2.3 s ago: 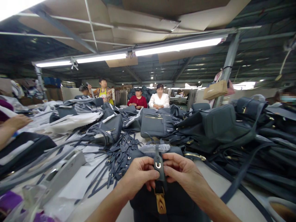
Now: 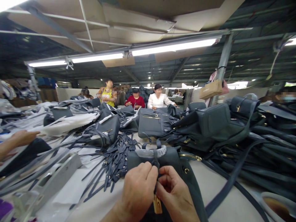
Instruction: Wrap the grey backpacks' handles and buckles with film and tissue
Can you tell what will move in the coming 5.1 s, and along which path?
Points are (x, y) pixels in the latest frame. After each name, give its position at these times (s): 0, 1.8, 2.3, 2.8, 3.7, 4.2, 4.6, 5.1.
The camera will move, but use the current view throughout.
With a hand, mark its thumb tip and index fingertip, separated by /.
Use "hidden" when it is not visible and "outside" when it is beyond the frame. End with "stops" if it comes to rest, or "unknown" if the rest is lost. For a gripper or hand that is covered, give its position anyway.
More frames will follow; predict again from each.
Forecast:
grey leather hang tag with gold ring: (156, 168) hidden hidden (152, 196) (152, 199) (150, 191) (150, 183) (149, 177)
white tissue sheet: hidden outside outside outside (166, 194) (160, 192) (154, 183) (157, 181)
right hand: (154, 181)/(157, 176) outside outside (254, 209)/outside (164, 191)/(158, 174) (149, 172)/(151, 166) (150, 164)/(151, 155) (149, 156)/(151, 150)

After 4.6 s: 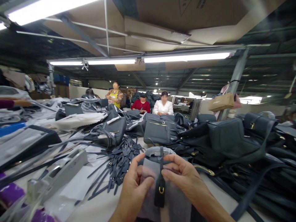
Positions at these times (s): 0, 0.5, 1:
grey leather hang tag with gold ring: (160, 190) (159, 184) (165, 195)
left hand: (153, 179)/(144, 157) (159, 178)/(147, 154) (162, 184)/(158, 184)
right hand: (162, 171)/(162, 162) (161, 163)/(162, 157) (163, 169)/(165, 164)

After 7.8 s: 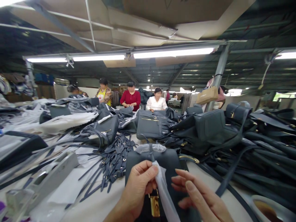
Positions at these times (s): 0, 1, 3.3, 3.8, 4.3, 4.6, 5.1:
white tissue sheet: (164, 191) (151, 189) hidden hidden (154, 190) stops
left hand: (161, 167)/(155, 175) (149, 167)/(150, 172) unknown

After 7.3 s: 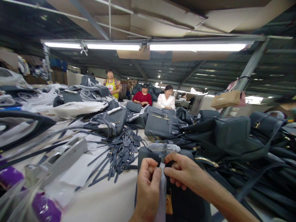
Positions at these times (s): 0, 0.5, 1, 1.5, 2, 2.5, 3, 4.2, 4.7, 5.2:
white tissue sheet: (162, 192) (162, 195) (165, 197) (166, 197) (167, 198) (164, 197) (165, 194) hidden hidden (164, 178)
left hand: (161, 166)/(157, 169) (161, 171)/(155, 162) (164, 174)/(163, 184) (161, 176)/(161, 184) (156, 183)/(162, 186) (168, 177)/(161, 187) (167, 177)/(163, 188) unknown
right hand: (165, 171)/(163, 166) (166, 172)/(162, 161) (167, 174)/(161, 162) (164, 171)/(161, 167) (164, 171)/(161, 169) (163, 172)/(158, 167) (161, 166)/(159, 164) outside outside unknown

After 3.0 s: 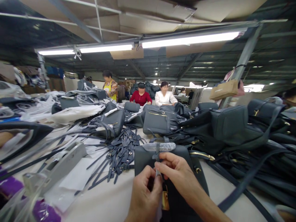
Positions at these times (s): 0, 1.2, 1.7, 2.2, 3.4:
white tissue sheet: (159, 191) hidden hidden (158, 175) (153, 192)
right hand: (153, 164)/(153, 162) outside outside unknown

